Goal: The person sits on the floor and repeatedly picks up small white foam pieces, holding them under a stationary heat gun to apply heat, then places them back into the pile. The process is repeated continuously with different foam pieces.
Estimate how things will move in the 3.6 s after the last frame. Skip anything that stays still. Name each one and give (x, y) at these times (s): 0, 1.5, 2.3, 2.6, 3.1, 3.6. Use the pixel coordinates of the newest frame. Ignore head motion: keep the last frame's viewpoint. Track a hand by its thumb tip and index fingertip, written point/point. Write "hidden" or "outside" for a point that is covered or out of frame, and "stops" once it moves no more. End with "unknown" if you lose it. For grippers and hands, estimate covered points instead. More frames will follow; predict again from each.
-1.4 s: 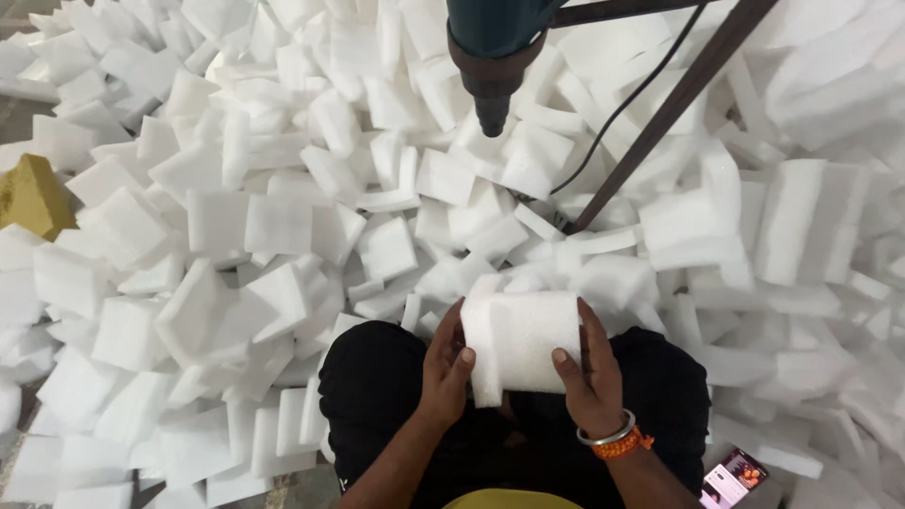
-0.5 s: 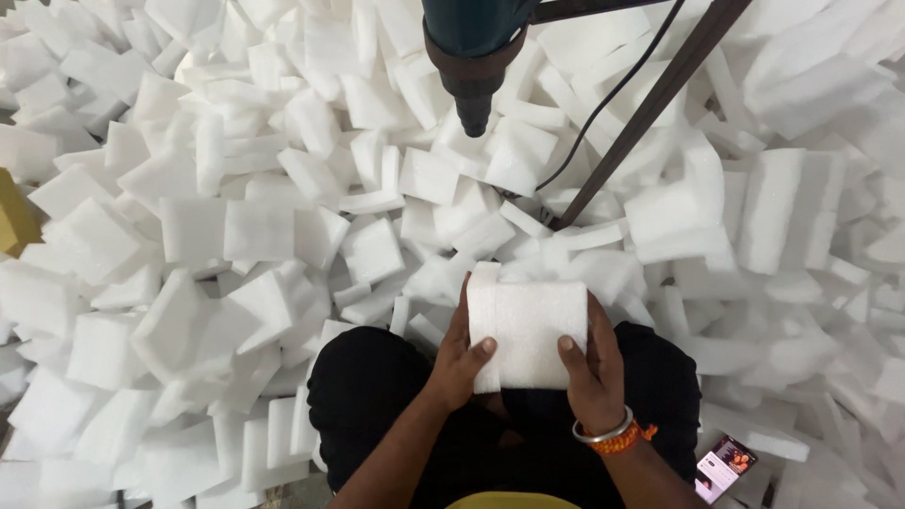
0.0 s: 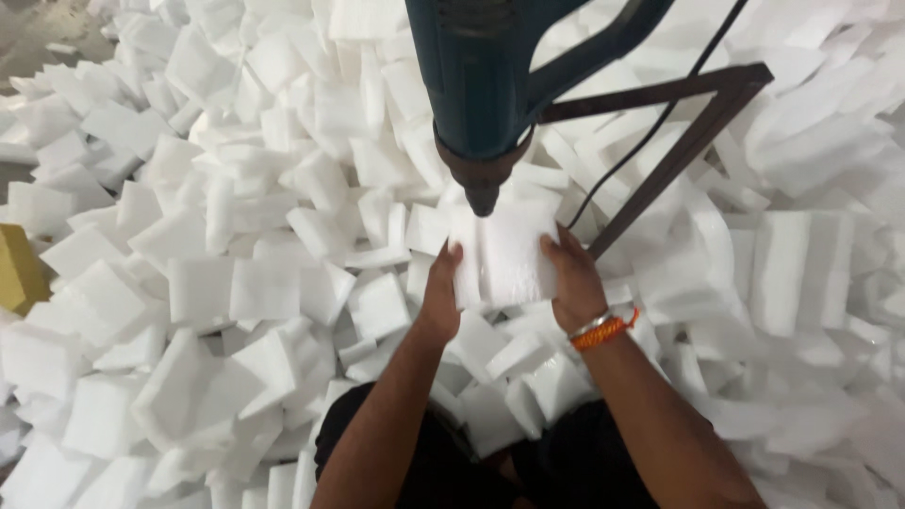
white foam corner block: (503, 254) (535, 387) (511, 254) (496, 187) (524, 256) (526, 369)
left hand: (459, 248)/(472, 227) (529, 462)/(477, 355) (465, 253)/(465, 225) (429, 172)/(439, 152) (475, 259)/(470, 220) (498, 412)/(481, 356)
right hand: (545, 238)/(536, 218) (592, 341)/(561, 331) (550, 233)/(547, 216) (534, 140)/(548, 135) (547, 234)/(553, 206) (545, 346)/(564, 317)

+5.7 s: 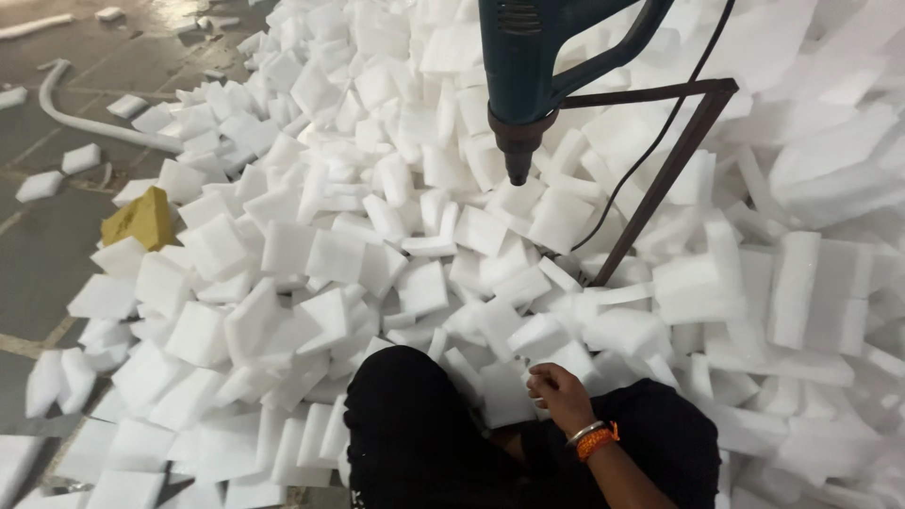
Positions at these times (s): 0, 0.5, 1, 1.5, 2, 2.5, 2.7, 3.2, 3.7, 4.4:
L-shaped white foam piece: hidden hidden (532, 349) (520, 390) (566, 368) (567, 371) (574, 370) (570, 353) (556, 356) (528, 355)
flat white foam square: (520, 287) (520, 287) (520, 287) (520, 287) (520, 287) (520, 287) (520, 287) (520, 287) (511, 273) (464, 345)
left hand: (239, 454)/(223, 458) (360, 347)/(352, 333) (505, 335)/(490, 314) (510, 340)/(499, 324) (496, 342)/(474, 313) (496, 377)/(490, 335) (497, 382)/(493, 344) (493, 306)/(507, 284) (489, 283)/(487, 264) (449, 354)/(476, 319)
right hand: (530, 378)/(527, 371) (558, 383)/(555, 373) (581, 375)/(588, 350) (542, 416)/(549, 382) (595, 377)/(591, 361) (601, 381)/(592, 365) (608, 380)/(597, 363) (583, 371)/(602, 357) (570, 371)/(586, 356) (557, 370)/(575, 318)

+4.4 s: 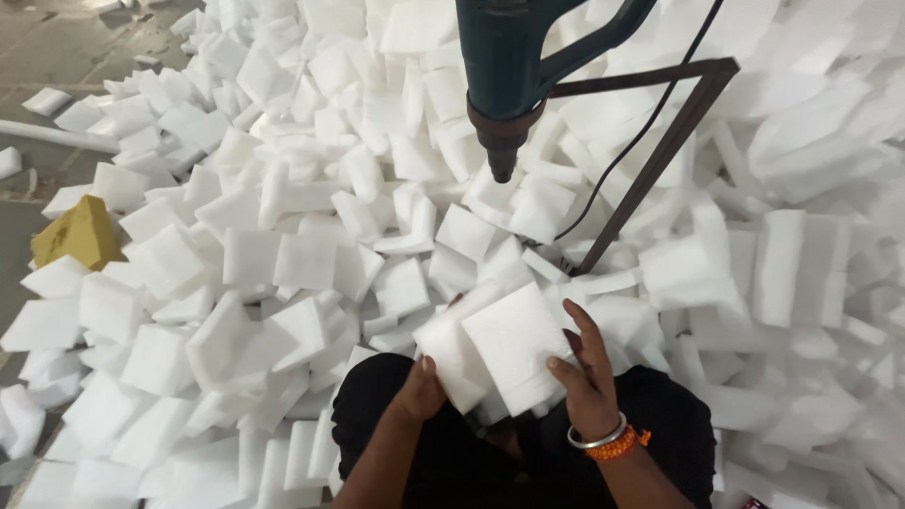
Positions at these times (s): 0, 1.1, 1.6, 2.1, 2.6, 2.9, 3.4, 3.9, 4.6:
L-shaped white foam piece: (520, 346) (556, 329) (546, 329) (531, 220) (519, 185) (522, 244) (535, 347) (546, 374) (545, 299)
flat white foam square: (452, 351) (501, 328) (491, 322) (486, 214) (477, 187) (483, 245) (494, 360) (501, 380) (500, 290)
left hand: (436, 356)/(461, 312) (523, 341)/(488, 277) (501, 320)/(480, 279) (475, 204)/(496, 202) (462, 176)/(482, 170) (471, 240)/(475, 227) (483, 342)/(486, 314) (522, 442)/(480, 337) (500, 305)/(482, 266)
right hand: (552, 360)/(567, 302) (570, 337)/(595, 288) (562, 329)/(585, 289) (544, 206)/(538, 188) (529, 170)/(548, 146) (531, 236)/(547, 205) (549, 333)/(562, 301) (581, 330)/(563, 327) (564, 287)/(573, 264)

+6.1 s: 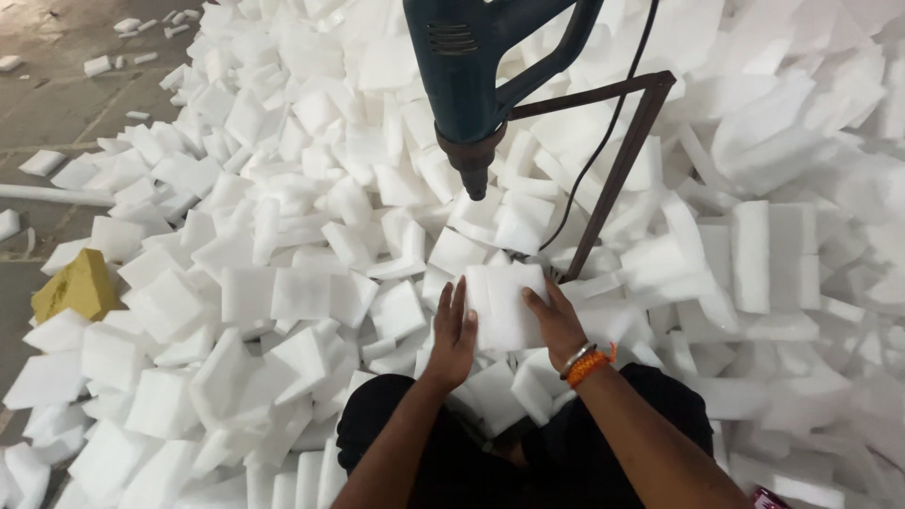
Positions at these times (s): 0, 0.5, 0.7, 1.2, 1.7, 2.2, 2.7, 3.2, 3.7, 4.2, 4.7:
L-shaped white foam piece: (515, 305) (527, 322) (528, 332) (509, 265) (506, 250) (482, 349) hidden hidden hidden hidden hidden
flat white foam square: (478, 308) (487, 350) (482, 340) (461, 259) (457, 235) (433, 346) hidden hidden hidden hidden hidden
L-shaped white foam piece: hidden hidden hidden hidden hidden hidden hidden hidden hidden (535, 370) (501, 370)
left hand: (479, 319)/(461, 281) (492, 365)/(471, 312) (466, 322)/(490, 321) (469, 276)/(461, 254) (460, 267)/(456, 235) (442, 365)/(428, 344) outside (312, 422)/(302, 408) (467, 364)/(486, 344) (502, 402)/(510, 379) (518, 454)/(521, 436)
right hand: (526, 291)/(526, 273) (567, 302)/(551, 314) (538, 316)/(559, 278) (525, 244)/(538, 227) (517, 222)/(530, 206) (487, 320)/(512, 292) (481, 372)/(472, 357) (579, 371)/(576, 365) (551, 409)/(553, 391) (520, 367)/(532, 336) (501, 379)/(517, 358)

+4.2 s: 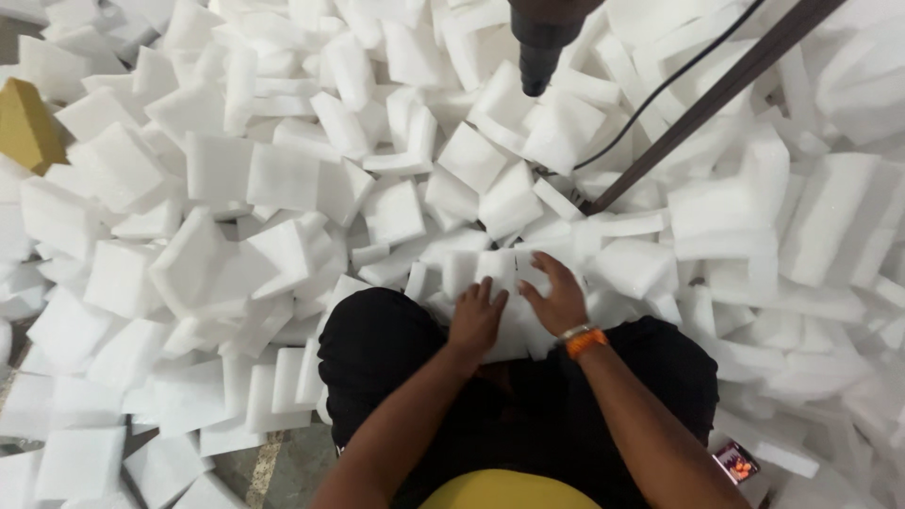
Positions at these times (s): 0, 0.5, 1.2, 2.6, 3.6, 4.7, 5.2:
L-shaped white foam piece: (534, 290) (496, 284) (564, 304) (569, 297) (574, 329) (585, 312) (575, 282)
flat white foam square: (279, 257) (279, 257) (274, 256) hidden (495, 328) (514, 287) (515, 284)
left hand: (492, 314)/(503, 293) (504, 373)/(509, 356) (281, 267)/(247, 322) (511, 398)/(504, 387) (506, 351)/(473, 267) (528, 320)/(490, 232) (504, 276)/(495, 222)
right hand: (519, 285)/(538, 253) (496, 294)/(515, 273) (595, 298)/(589, 282) (595, 298)/(578, 281) (600, 320)/(582, 298) (618, 310)/(645, 270) (604, 293)/(627, 247)

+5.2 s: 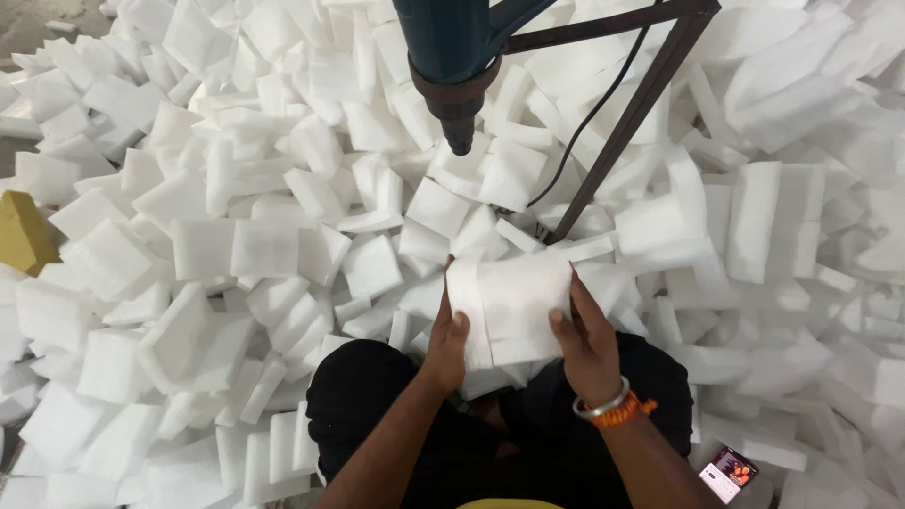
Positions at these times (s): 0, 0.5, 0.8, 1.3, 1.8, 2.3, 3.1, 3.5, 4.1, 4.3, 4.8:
L-shaped white foam piece: (526, 307) (496, 232) (485, 177) (490, 217) (492, 269) (512, 309) (520, 316) (510, 281) (490, 170) (487, 170) (497, 256)
flat white foam square: (468, 314) (445, 225) (439, 178) (441, 225) (447, 279) (459, 310) (465, 328) (460, 285) (440, 184) (437, 183) (457, 260)
left hand: (460, 309)/(452, 264) (423, 212)/(462, 208) (412, 148)/(431, 153) (423, 200)/(436, 183) (428, 262)/(433, 236) (496, 380)/(429, 272) (465, 314)/(453, 280) (449, 272)/(441, 245) (420, 145)/(422, 133) (405, 141)/(423, 121) (441, 247)/(438, 215)
right hand: (552, 313)/(566, 270) (519, 214)/(517, 192) (510, 154)/(515, 127) (503, 210)/(528, 165) (505, 270)/(527, 222) (552, 257)/(523, 252) (511, 326)/(539, 246) (523, 265)/(538, 238) (506, 134)/(512, 122) (502, 133)/(514, 121) (498, 236)/(507, 212)

